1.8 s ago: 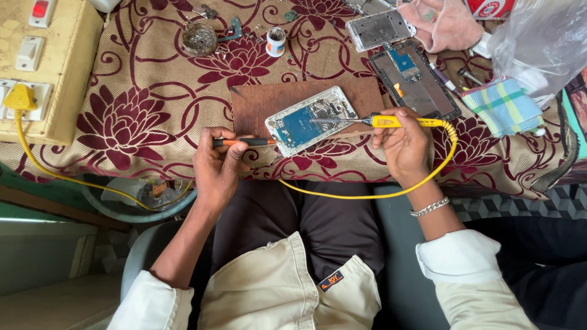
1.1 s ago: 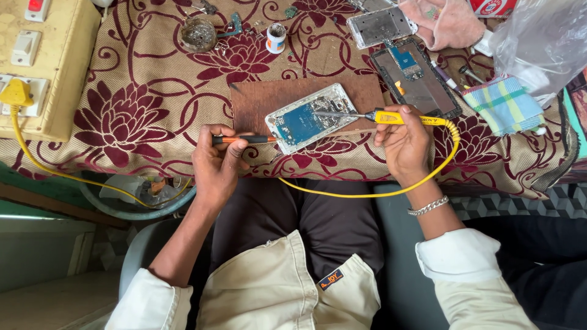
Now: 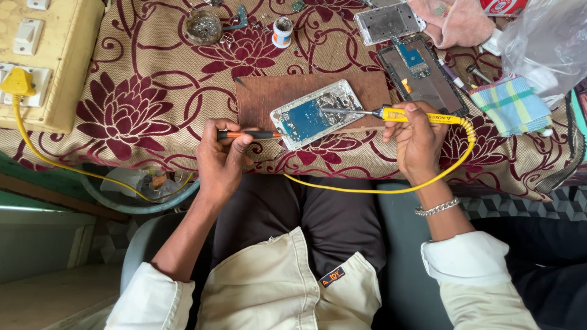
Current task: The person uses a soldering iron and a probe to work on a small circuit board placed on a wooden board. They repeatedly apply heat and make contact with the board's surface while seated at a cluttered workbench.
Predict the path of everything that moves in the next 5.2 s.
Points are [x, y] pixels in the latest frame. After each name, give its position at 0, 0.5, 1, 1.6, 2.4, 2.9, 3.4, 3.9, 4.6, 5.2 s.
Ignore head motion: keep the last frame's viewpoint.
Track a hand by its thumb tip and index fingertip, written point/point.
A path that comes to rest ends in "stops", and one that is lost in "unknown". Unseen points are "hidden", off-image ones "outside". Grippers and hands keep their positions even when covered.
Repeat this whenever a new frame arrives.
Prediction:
yellow soldering iron: [393, 115] [391, 114] [391, 116] [394, 117] [391, 117] [386, 119] [397, 117] [404, 121] stops
right hand: [412, 106]/[397, 110] [410, 105]/[396, 109] [410, 107]/[398, 109] [413, 108]/[399, 111] [410, 110]/[399, 112] [404, 113]/[394, 114] [416, 109]/[402, 112] [424, 111]/[409, 116] stops

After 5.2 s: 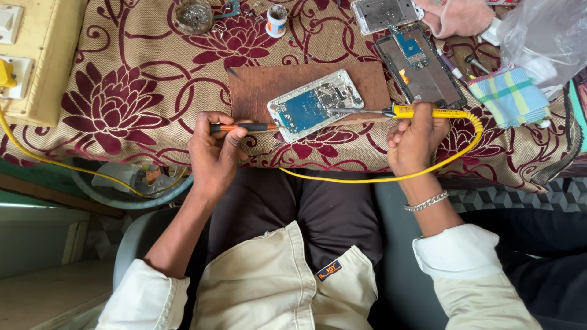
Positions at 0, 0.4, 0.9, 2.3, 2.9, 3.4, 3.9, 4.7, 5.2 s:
yellow soldering iron: [405, 112] [403, 112] [403, 114] [391, 109] [389, 105] [389, 105] [388, 104] [384, 108] [393, 105]
right hand: [419, 101]/[410, 106] [414, 101]/[406, 102] [419, 102]/[409, 96] [425, 98]/[399, 116] [415, 99]/[393, 111] [412, 94]/[392, 104] [417, 97]/[388, 109] [411, 101]/[386, 105] [430, 96]/[397, 101]

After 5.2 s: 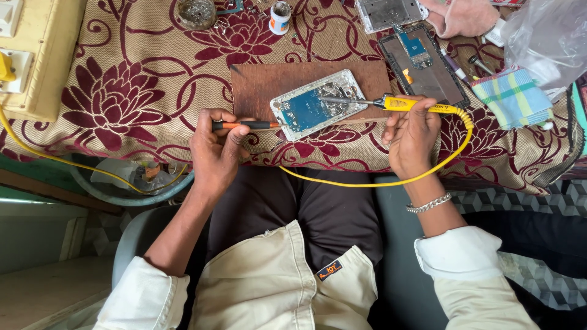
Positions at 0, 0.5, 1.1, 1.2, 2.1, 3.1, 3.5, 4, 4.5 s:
right hand: [432, 96]/[399, 101] [431, 96]/[398, 102] [428, 96]/[397, 103] [430, 95]/[399, 102] [419, 96]/[395, 101] [412, 92]/[402, 103] [418, 88]/[405, 101] [429, 87]/[405, 98] [428, 88]/[406, 98]

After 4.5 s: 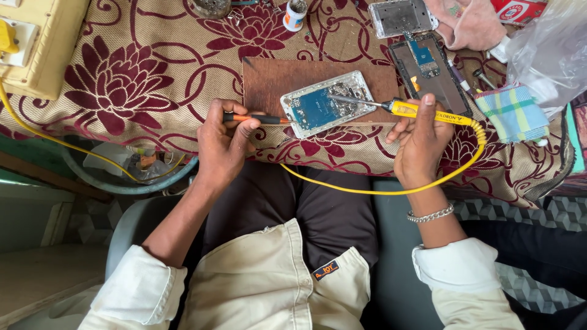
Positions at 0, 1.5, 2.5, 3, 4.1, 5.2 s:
right hand: [431, 97]/[409, 105] [434, 99]/[417, 107] [443, 98]/[412, 106] [446, 97]/[414, 115] [434, 100]/[416, 113] [430, 101]/[417, 98]

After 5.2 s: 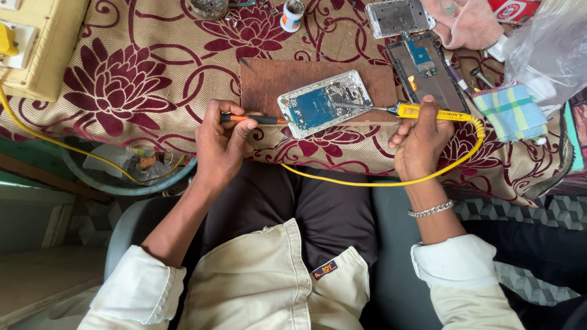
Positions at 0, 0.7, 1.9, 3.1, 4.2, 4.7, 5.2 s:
right hand: [429, 101]/[416, 98] [428, 99]/[415, 108] [431, 100]/[413, 116] [439, 101]/[416, 117] [430, 102]/[412, 116] [434, 99]/[407, 109] [432, 100]/[408, 111]

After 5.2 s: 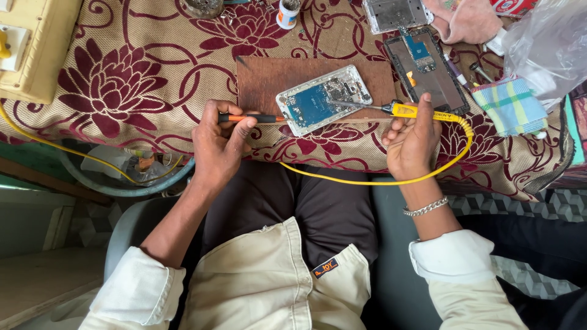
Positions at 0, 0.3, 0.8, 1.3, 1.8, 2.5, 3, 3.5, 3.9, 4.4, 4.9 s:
yellow soldering iron: [403, 111] [405, 114] [418, 114] [422, 110] [418, 109] [413, 105] [407, 106] [405, 106] stops
right hand: [431, 95]/[407, 107] [425, 100]/[411, 111] [440, 102]/[432, 104] [446, 94]/[427, 105] [447, 92]/[424, 104] [441, 91]/[417, 103] [432, 94]/[409, 106] [429, 95]/[410, 106] [426, 96]/[407, 106] [423, 95]/[403, 109] [422, 95]/[402, 108]

